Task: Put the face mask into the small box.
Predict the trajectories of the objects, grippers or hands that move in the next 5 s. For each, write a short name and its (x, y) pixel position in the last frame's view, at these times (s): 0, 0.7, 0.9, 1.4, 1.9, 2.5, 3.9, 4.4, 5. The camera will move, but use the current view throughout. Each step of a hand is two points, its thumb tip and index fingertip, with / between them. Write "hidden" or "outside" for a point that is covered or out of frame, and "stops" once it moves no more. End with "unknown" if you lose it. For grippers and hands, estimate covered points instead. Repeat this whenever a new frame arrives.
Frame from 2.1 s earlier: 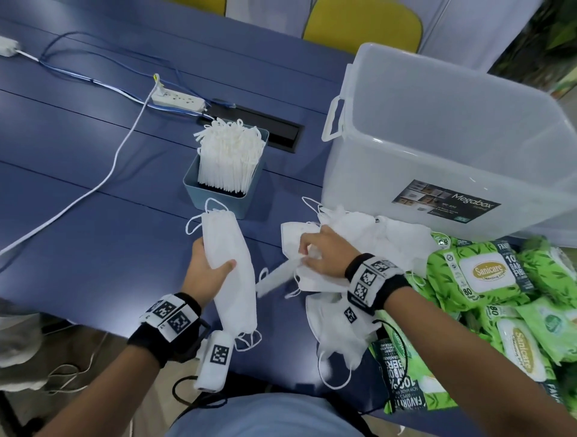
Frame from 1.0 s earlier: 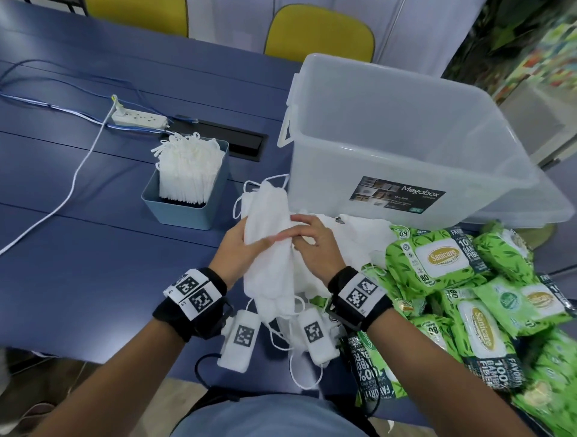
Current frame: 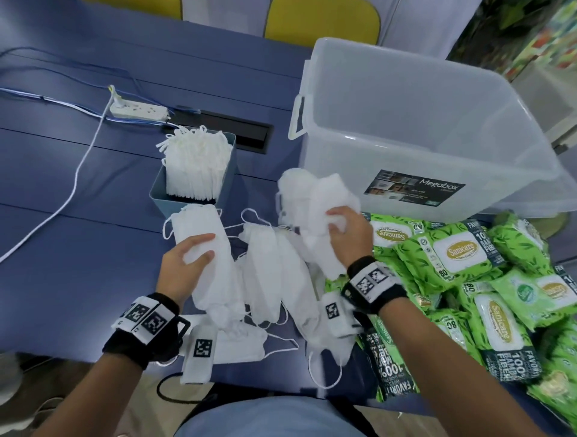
stack of long white face masks: (209, 261) (187, 258) (176, 256) (190, 264) (198, 264) (200, 267) (279, 237) (284, 244) (253, 225)
bunch of loose white masks: (317, 212) (322, 224) stops
few long white folded masks: (278, 273) (278, 273) (278, 273) (267, 264) (263, 246) (279, 261) (343, 207) (348, 199) hidden
long white folded mask: (234, 344) (221, 340) (228, 308) hidden hidden hidden hidden hidden hidden
left hand: (210, 251)/(214, 236) (188, 245)/(191, 228) (178, 246)/(180, 230) (193, 251)/(198, 234) (200, 255)/(205, 239) (204, 257)/(209, 241) (278, 224)/(292, 201) (267, 228)/(277, 206) (256, 208)/(210, 173)
right hand: (332, 227)/(328, 212) (228, 348)/(232, 313) (252, 316)/(253, 299) (268, 269)/(285, 258) (268, 253)/(279, 239) (286, 268)/(301, 255) (347, 207)/(348, 196) (340, 205)/(361, 186) (250, 243)/(279, 196)

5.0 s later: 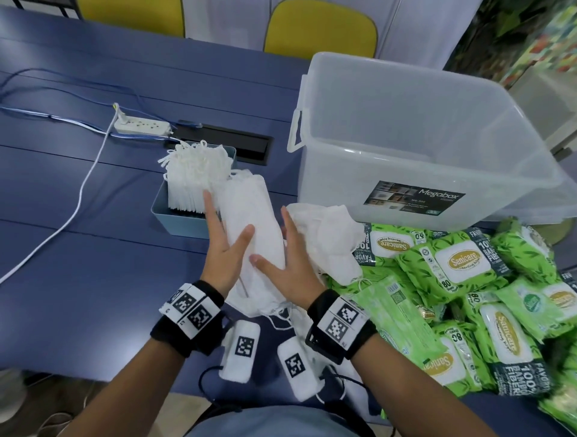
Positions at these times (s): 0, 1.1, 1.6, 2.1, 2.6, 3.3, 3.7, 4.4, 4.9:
stack of long white face masks: (252, 239) (188, 272) (245, 255) (225, 271) (216, 273) (208, 274) (203, 269) (215, 269) (254, 256)
bunch of loose white masks: (328, 236) (328, 236) (328, 236) (328, 236) (328, 236) (302, 236) (322, 229) (286, 251) (282, 292)
long white folded mask: hidden (264, 229) (247, 246) hidden hidden hidden hidden hidden hidden
left hand: (255, 222)/(209, 189) (194, 258)/(191, 237) (234, 220)/(248, 227) (220, 247)/(213, 225) (213, 250)/(222, 240) (206, 250)/(213, 240) (200, 245)/(209, 235) (211, 246)/(219, 235) (249, 232)/(260, 225)
right hand: (250, 257)/(278, 210) (270, 227)/(276, 224) (243, 236)/(261, 233) (313, 268)/(320, 262) (299, 337)/(307, 304) (324, 251)/(324, 247) (352, 236)/(341, 242) (322, 267)/(320, 252) (358, 228)/(358, 225)

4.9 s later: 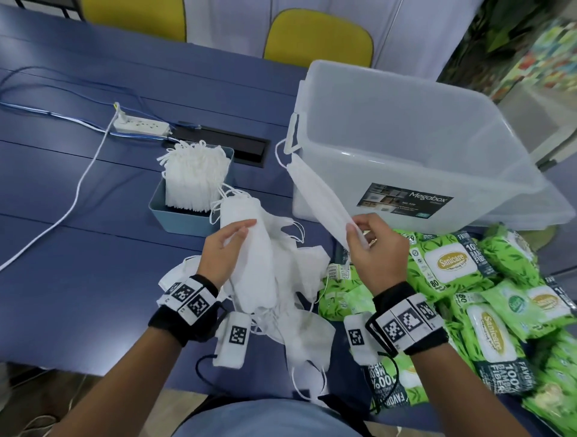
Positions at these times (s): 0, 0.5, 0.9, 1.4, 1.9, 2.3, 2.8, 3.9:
stack of long white face masks: (249, 252) (270, 245) (276, 233) (271, 224) (260, 191) (231, 182) (221, 187) (190, 144)
long white folded mask: (323, 198) (272, 241) hidden hidden hidden hidden hidden hidden
left hand: (245, 229)/(256, 222) (271, 225)/(273, 223) (290, 226)/(278, 199) (268, 221)/(241, 184) (227, 184)/(230, 181) (209, 185)/(214, 182) (199, 184)/(199, 181) (196, 190)/(195, 169)
right hand: (350, 226)/(350, 224) (279, 271)/(280, 253) (286, 231)/(301, 246) (269, 226)/(276, 198) (259, 178)/(270, 168) (224, 167)/(232, 178) (224, 177)/(233, 169) (188, 173)/(194, 141)

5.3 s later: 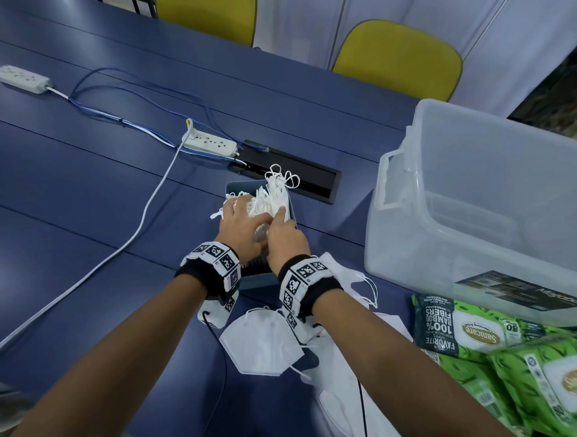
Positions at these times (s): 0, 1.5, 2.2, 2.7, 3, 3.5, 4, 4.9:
stack of long white face masks: (277, 200) (284, 233) (280, 238) (289, 229) stops
white folded KN95 mask: (260, 342) (260, 342) (260, 342) (260, 342) (260, 342) (271, 344) (263, 327) (272, 159)
left hand: (264, 243)/(268, 230) (269, 242)/(267, 237) (270, 242)/(269, 233) (280, 241)/(239, 197) (286, 240)/(256, 187) (264, 357)/(255, 326) (254, 349)/(244, 346) (247, 220)/(239, 215)
right hand: (277, 241)/(285, 205) (269, 242)/(276, 211) (278, 245)/(271, 215) (293, 248)/(290, 249) (295, 239)/(297, 249) (341, 325)/(332, 314) (275, 364)/(267, 319) (272, 174)/(280, 161)

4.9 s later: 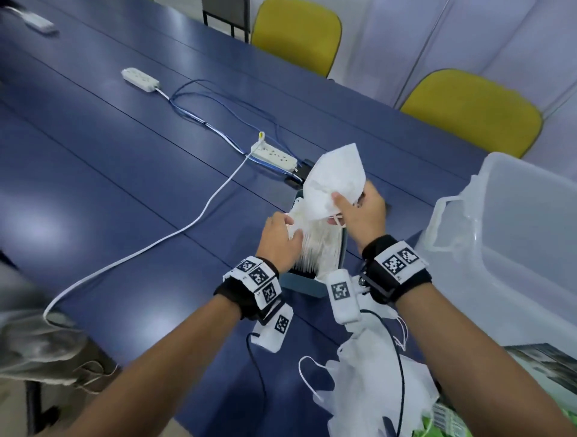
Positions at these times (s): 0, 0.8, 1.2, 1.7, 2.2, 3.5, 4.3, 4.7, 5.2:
stack of long white face masks: (333, 248) (336, 256) (337, 260) (327, 281) (310, 297) stops
small blue box of masks: (314, 252) (314, 252) (327, 250) (325, 261) (320, 267) (310, 268) (304, 271) stops
white folded KN95 mask: (334, 180) (300, 213) (339, 191) (331, 206) (320, 234) hidden hidden hidden hidden
bunch of loose white masks: (374, 378) (374, 378) (374, 378) (374, 378) (374, 378) (374, 378) (374, 378) (374, 378) (381, 397)
left hand: (297, 230)/(290, 224) (306, 268)/(310, 223) (322, 261)/(302, 221) (312, 259)/(319, 231) (305, 258)/(312, 232) (294, 218)/(302, 242) (308, 224)/(313, 245) (315, 229)/(316, 246) (357, 391)/(360, 378)
right hand: (331, 193)/(341, 183) (305, 214)/(300, 205) (346, 194)/(345, 189) (339, 205)/(338, 199) (340, 235)/(332, 240) (363, 270)/(359, 275) (334, 250)/(347, 234) (344, 252)/(355, 240) (394, 387)/(408, 361)

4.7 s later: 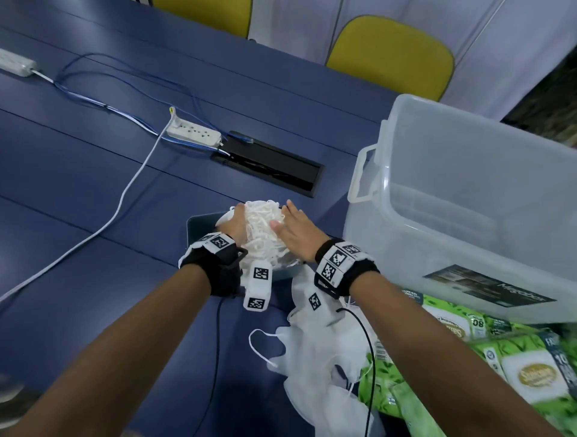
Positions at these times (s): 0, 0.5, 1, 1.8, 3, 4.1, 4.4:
bunch of loose white masks: (320, 351) (327, 350) (331, 342) (352, 332) (318, 339) (331, 325) (354, 346)
left hand: (242, 203)/(248, 220) (299, 351)/(304, 338) (322, 320)/(307, 319) (298, 305)/(293, 283) (262, 326)/(270, 315) (302, 301)/(299, 264) (322, 321)/(340, 325)
right hand: (272, 222)/(286, 207) (340, 336)/(353, 309) (350, 310)/(351, 308) (392, 330)/(399, 316) (323, 297)/(331, 292) (354, 358)/(368, 321) (385, 341)/(392, 337)

